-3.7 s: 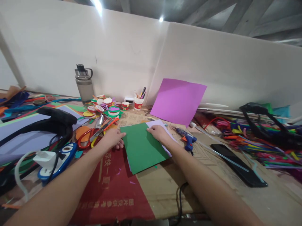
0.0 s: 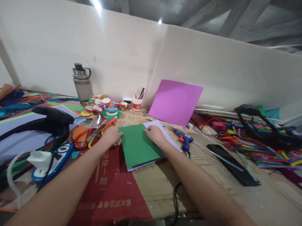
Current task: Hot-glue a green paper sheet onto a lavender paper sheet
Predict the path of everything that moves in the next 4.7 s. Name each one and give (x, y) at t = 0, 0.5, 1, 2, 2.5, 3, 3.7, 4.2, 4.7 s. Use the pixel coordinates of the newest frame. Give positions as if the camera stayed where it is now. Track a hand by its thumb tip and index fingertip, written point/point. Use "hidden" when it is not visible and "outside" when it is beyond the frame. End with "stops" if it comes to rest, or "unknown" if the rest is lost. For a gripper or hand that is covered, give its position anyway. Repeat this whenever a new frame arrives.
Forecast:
lavender paper sheet: (160, 130) (160, 130) (160, 130) (160, 130) (160, 130) (160, 130) (160, 130) (163, 139) (165, 141)
right hand: (145, 130)/(146, 133) (145, 130)/(147, 131) (145, 130)/(147, 130) (144, 129)/(146, 128) (140, 131)/(136, 126) (129, 139)/(129, 128) (135, 136)/(133, 128) (143, 129)/(145, 123) (140, 129)/(142, 123)

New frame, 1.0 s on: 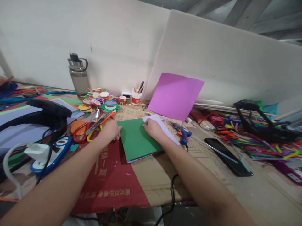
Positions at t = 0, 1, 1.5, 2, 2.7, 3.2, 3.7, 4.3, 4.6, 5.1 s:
green paper sheet: (138, 139) (138, 138) (137, 140) (138, 142) (138, 140) (140, 138) (139, 137) (133, 127) (134, 127) (137, 129)
lavender paper sheet: (159, 124) (159, 124) (159, 124) (159, 124) (159, 124) (162, 128) (162, 130) (171, 135) (179, 137) (186, 145)
right hand: (144, 125)/(146, 125) (143, 124)/(145, 123) (139, 125)/(135, 121) (128, 133)/(128, 122) (133, 130)/(132, 122) (141, 123)/(143, 117) (139, 123)/(140, 117) (150, 108)/(153, 96) (152, 105)/(156, 100) (156, 105)/(158, 104)

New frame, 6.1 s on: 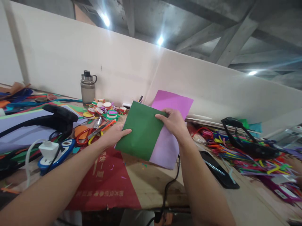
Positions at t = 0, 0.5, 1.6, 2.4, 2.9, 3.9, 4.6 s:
green paper sheet: (140, 131) (134, 138) (133, 141) (135, 141) (136, 136) (134, 135) (128, 144)
lavender paper sheet: (165, 146) (161, 150) (161, 151) (163, 151) (163, 147) (163, 143) (163, 135)
left hand: (133, 130)/(134, 131) (129, 123)/(132, 121) (126, 111)/(129, 116) (128, 107)/(131, 111) (132, 111)/(134, 111) (130, 111)/(130, 114) (121, 113)/(122, 117)
right hand: (156, 114)/(159, 116) (148, 120)/(151, 121) (147, 116)/(149, 121) (148, 115)/(151, 120) (154, 113)/(153, 120) (159, 112)/(156, 115) (136, 122)/(137, 109)

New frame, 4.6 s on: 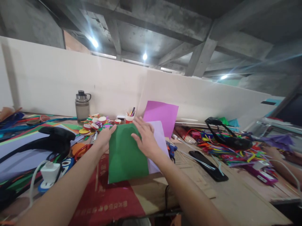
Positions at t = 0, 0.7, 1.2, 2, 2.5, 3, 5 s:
green paper sheet: (127, 154) (126, 170) stops
lavender paper sheet: (157, 141) (150, 158) (151, 155) stops
left hand: (118, 126)/(120, 130) (121, 147)/(124, 147) (123, 147)/(123, 149) (124, 148)/(124, 149) (126, 150)/(125, 150) (126, 149)/(124, 149) (124, 148)/(124, 148)
right hand: (132, 133)/(132, 121) (124, 154)/(123, 146) (122, 156)/(125, 146) (123, 156)/(126, 145) (126, 152)/(125, 149) (127, 153)/(126, 149) (114, 120)/(114, 124)

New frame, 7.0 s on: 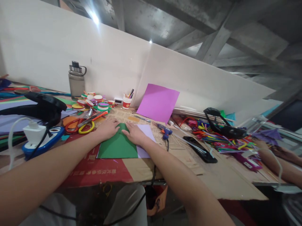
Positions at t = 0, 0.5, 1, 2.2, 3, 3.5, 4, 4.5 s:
left hand: (119, 127)/(120, 126) (119, 127)/(120, 124) (120, 127)/(118, 125) (124, 130)/(118, 121) (124, 130)/(117, 121) (124, 130)/(117, 121) (123, 130)/(117, 122) (120, 128)/(116, 121)

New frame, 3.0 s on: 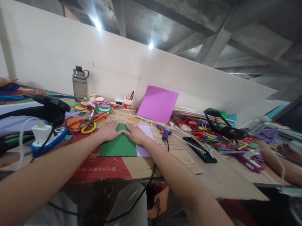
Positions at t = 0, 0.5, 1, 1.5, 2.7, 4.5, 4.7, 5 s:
green paper sheet: (119, 143) (119, 143) (119, 143) (119, 143) (119, 143) (121, 127) (125, 124) (123, 119)
left hand: (124, 131)/(118, 122) (124, 131)/(118, 122) (123, 131)/(117, 123) (120, 128)/(116, 122) (118, 128)/(118, 127) unknown
right hand: (123, 131)/(125, 125) (124, 130)/(127, 120) (122, 131)/(125, 124) (121, 134)/(123, 126) (118, 141)/(118, 130) (129, 123)/(132, 126) (132, 119)/(134, 123) (137, 117)/(135, 113)

